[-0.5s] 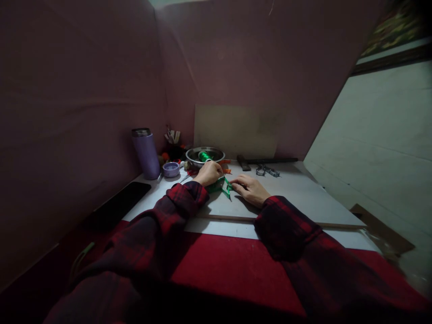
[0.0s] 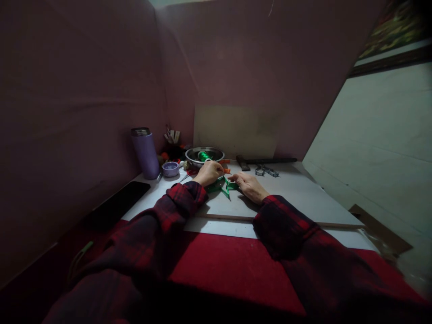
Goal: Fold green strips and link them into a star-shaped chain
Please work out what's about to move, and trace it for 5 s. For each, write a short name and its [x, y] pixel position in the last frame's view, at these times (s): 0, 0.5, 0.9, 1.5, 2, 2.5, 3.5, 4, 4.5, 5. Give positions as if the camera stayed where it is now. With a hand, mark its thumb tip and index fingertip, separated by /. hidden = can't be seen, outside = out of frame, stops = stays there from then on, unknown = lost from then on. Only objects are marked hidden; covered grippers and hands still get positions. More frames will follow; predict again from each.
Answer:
left hand: [223, 173]/[223, 174] [222, 174]/[222, 175] [220, 175]/[223, 176] [221, 174]/[224, 176] [221, 175]/[223, 178] [226, 172]/[225, 174] [214, 176]/[222, 176] [213, 176]/[223, 175] [213, 177]/[217, 178] [211, 179]/[214, 181]

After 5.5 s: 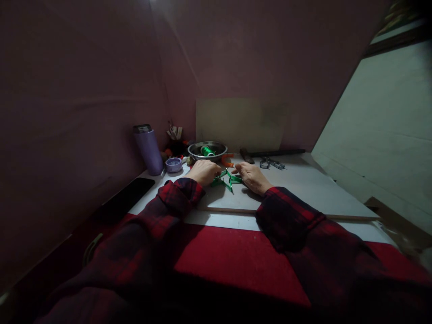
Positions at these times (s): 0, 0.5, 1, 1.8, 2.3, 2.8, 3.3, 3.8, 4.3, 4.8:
left hand: [215, 174]/[218, 176] [217, 172]/[220, 176] [217, 171]/[217, 173] [210, 176]/[218, 174] [210, 177]/[218, 175] [209, 177]/[217, 175] [209, 175]/[216, 174] [205, 173]/[209, 174] [204, 176]/[208, 176] [209, 179]/[210, 181]
right hand: [236, 165]/[231, 174] [236, 165]/[231, 175] [235, 166]/[231, 175] [228, 176]/[221, 173] [228, 177]/[220, 174] [228, 176]/[221, 175] [234, 167]/[229, 173] stops

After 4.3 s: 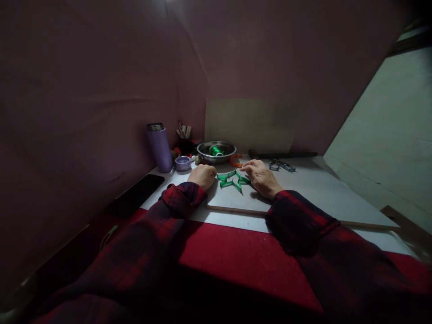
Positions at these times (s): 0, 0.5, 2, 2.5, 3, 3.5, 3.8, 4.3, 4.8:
left hand: [213, 175]/[216, 175] [218, 178]/[218, 180] [208, 181]/[216, 176] [207, 180]/[213, 177] [221, 182]/[220, 186] [228, 180]/[228, 181] [227, 178]/[232, 182] [219, 177]/[226, 176] [216, 179]/[226, 177]
right hand: [245, 168]/[239, 173] [246, 168]/[240, 173] [246, 167]/[240, 174] [245, 167]/[240, 174] [230, 175]/[213, 163] [231, 176]/[232, 179] [235, 171]/[237, 177] [245, 168]/[245, 174] [248, 170]/[247, 176]

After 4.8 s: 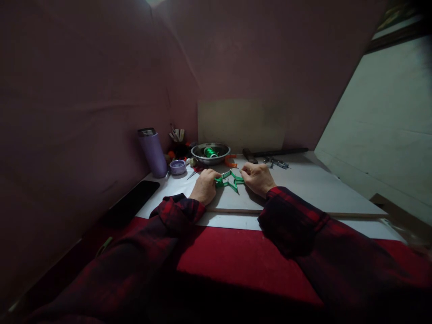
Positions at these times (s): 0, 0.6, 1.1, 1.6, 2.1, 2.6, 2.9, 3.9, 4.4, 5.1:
left hand: [212, 181]/[221, 179] [212, 183]/[222, 181] [213, 179]/[222, 178] [215, 179]/[224, 176] [220, 182]/[220, 183] [223, 186]/[220, 190] [223, 187]/[219, 191] [211, 181]/[222, 182] [210, 180]/[221, 179] [214, 182]/[223, 183]
right hand: [242, 170]/[242, 176] [243, 171]/[244, 176] [242, 168]/[242, 172] [227, 159]/[228, 162] [233, 178]/[233, 181] [234, 190]/[232, 192] [233, 195]/[233, 198] [239, 183]/[238, 188] [249, 176]/[247, 181] [233, 160]/[230, 162]

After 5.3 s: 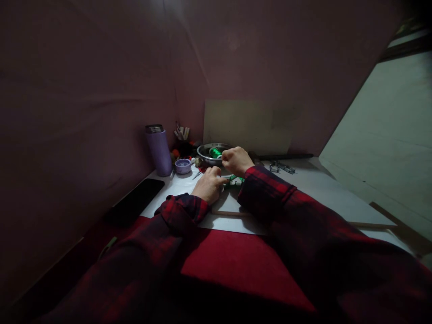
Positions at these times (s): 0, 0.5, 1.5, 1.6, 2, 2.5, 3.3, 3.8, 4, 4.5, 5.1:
left hand: [221, 183]/[229, 184] [218, 184]/[228, 183] [212, 180]/[223, 178] [211, 179]/[220, 177] [212, 179]/[220, 179] [214, 181]/[221, 183] [222, 175]/[226, 176] [225, 177]/[231, 179] [223, 175]/[230, 177] [217, 176]/[228, 175] [218, 180]/[231, 180]
right hand: [225, 160]/[223, 162] [239, 192]/[239, 196] [244, 202]/[242, 206] [243, 201]/[241, 206] [244, 202]/[242, 206] [243, 201]/[240, 205] [244, 202]/[240, 205] [243, 202]/[240, 204] [244, 202]/[240, 204] [243, 201]/[239, 203] [241, 201]/[236, 201]

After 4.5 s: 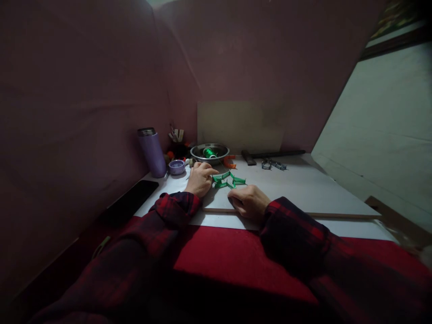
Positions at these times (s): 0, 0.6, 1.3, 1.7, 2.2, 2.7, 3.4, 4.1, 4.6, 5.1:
shiny green cord star: [229, 180] [229, 180] [227, 180] [229, 181] [229, 181] [229, 181] [225, 182] [220, 185] [226, 182] [219, 181]
left hand: [209, 175]/[219, 174] [209, 179]/[222, 179] [207, 183]/[219, 179] [206, 183]/[216, 180] [213, 186]/[216, 185] [212, 186]/[218, 183] [217, 186]/[218, 185] stops
right hand: [233, 199]/[230, 201] [230, 198]/[226, 199] [219, 194]/[209, 193] [218, 200]/[209, 199] [225, 201]/[216, 202] [230, 201]/[220, 200] [230, 183]/[233, 187] [214, 181]/[209, 181] [232, 175]/[233, 179] [223, 180]/[223, 185]

